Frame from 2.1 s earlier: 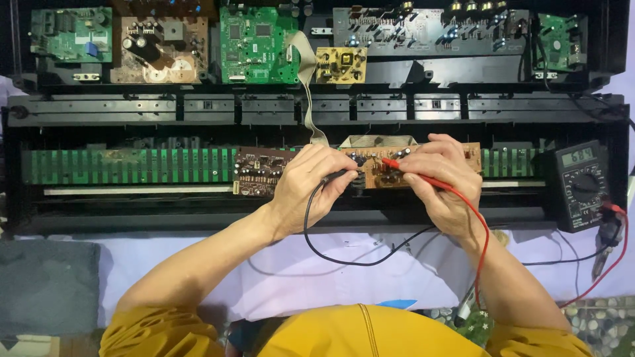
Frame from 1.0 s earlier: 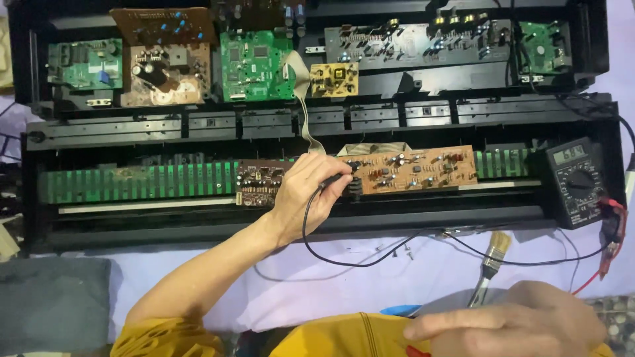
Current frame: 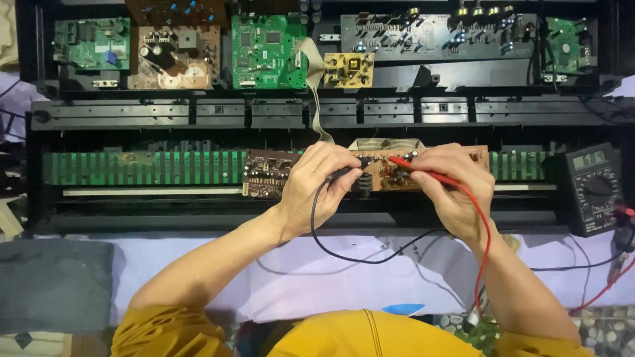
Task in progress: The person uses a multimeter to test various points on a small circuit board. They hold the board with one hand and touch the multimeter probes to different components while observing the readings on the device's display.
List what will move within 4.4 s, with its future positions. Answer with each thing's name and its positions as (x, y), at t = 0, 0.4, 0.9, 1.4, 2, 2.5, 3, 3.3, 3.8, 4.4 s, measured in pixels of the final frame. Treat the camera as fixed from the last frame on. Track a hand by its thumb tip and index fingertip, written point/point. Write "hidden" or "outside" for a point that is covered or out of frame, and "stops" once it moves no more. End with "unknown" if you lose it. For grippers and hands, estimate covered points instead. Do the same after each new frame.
red multimeter probe: (421, 171) (421, 172) (424, 172) (424, 173) (422, 175) (419, 174) (419, 174) (418, 174) (403, 184) (400, 183)
black multimeter probe: (341, 172) (341, 172) (341, 173) (341, 173) (341, 174) (325, 168) stops
left hand: (360, 170)/(359, 165) (359, 170)/(358, 165) (360, 171)/(359, 166) (360, 170)/(359, 166) (360, 171)/(360, 165) (344, 167)/(342, 168) (348, 166)/(344, 168) (352, 169)/(347, 171) (348, 166)/(344, 170) (347, 167)/(345, 171)
right hand: (412, 172)/(412, 166) (414, 173)/(413, 167) (416, 173)/(413, 169) (414, 173)/(412, 171) (415, 173)/(413, 171) (413, 174)/(412, 171) (413, 174)/(412, 171) (414, 173)/(412, 171) (397, 187)/(393, 183) (398, 184)/(393, 179)

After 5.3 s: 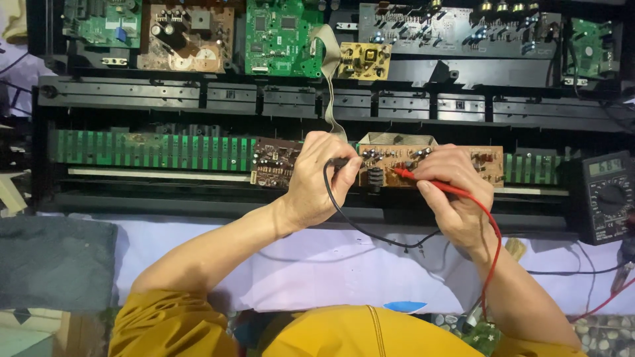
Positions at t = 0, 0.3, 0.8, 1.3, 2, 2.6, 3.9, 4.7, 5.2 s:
red multimeter probe: (425, 181) (425, 181) (446, 172) (434, 172) (433, 172) (433, 173) (435, 173) (439, 172) (509, 153)
right hand: (419, 179)/(416, 178) (419, 180)/(417, 178) (441, 170)/(438, 166) (428, 170)/(425, 167) (425, 171)/(422, 169) (425, 172)/(423, 170) (426, 169)/(423, 168) (432, 167)/(429, 165) (519, 141)/(501, 153)

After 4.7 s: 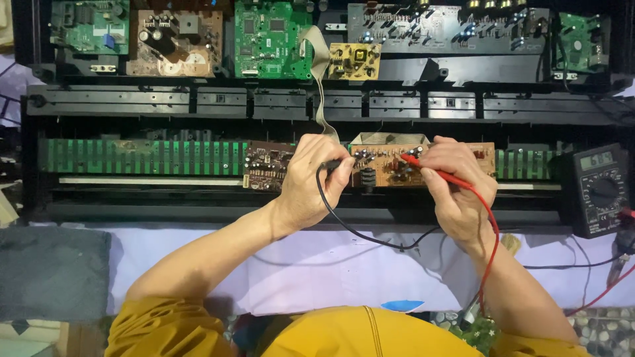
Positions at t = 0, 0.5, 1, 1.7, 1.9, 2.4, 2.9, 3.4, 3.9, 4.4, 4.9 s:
red multimeter probe: (432, 171) (500, 150) (494, 150) (492, 154) (496, 157) (486, 156) (482, 156) (483, 155) (483, 155) (478, 160) (474, 160)
right hand: (424, 165)/(421, 164) (509, 138)/(493, 150) (497, 138)/(481, 150) (492, 142)/(478, 154) (498, 144)/(481, 156) (485, 144)/(472, 157) (473, 146)/(469, 156) (476, 144)/(471, 156) (477, 143)/(470, 155) (466, 152)/(463, 158) (458, 154)/(458, 159)

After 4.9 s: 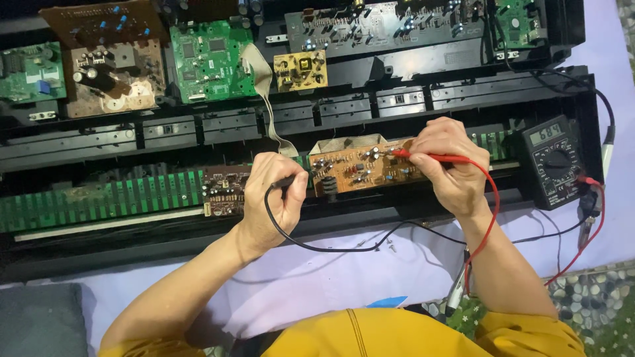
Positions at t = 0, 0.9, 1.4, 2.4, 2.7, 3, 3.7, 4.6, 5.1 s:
red multimeter probe: (427, 156) (422, 157) (421, 157) (426, 157) (426, 157) (429, 154) (470, 139) (485, 127) (484, 127)
right hand: (411, 152)/(413, 156) (407, 155)/(408, 156) (406, 157)/(407, 158) (410, 154)/(411, 159) (411, 153)/(412, 158) (416, 149)/(416, 155) (469, 120)/(454, 139) (489, 107)/(472, 131) (488, 107)/(471, 130)

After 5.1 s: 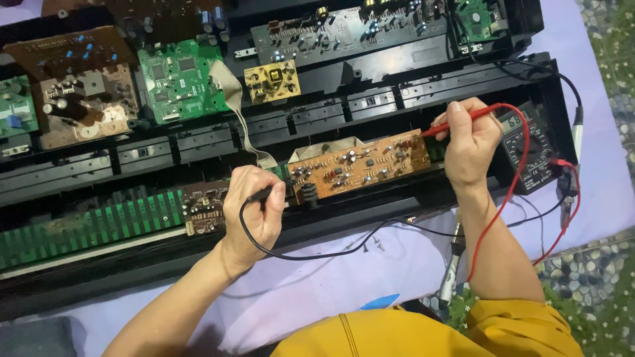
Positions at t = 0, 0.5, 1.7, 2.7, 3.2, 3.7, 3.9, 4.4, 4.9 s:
red multimeter probe: (454, 122) (457, 123) (435, 141) stops
right hand: (456, 102)/(444, 126) (453, 101)/(439, 124) (419, 127)/(415, 145) stops

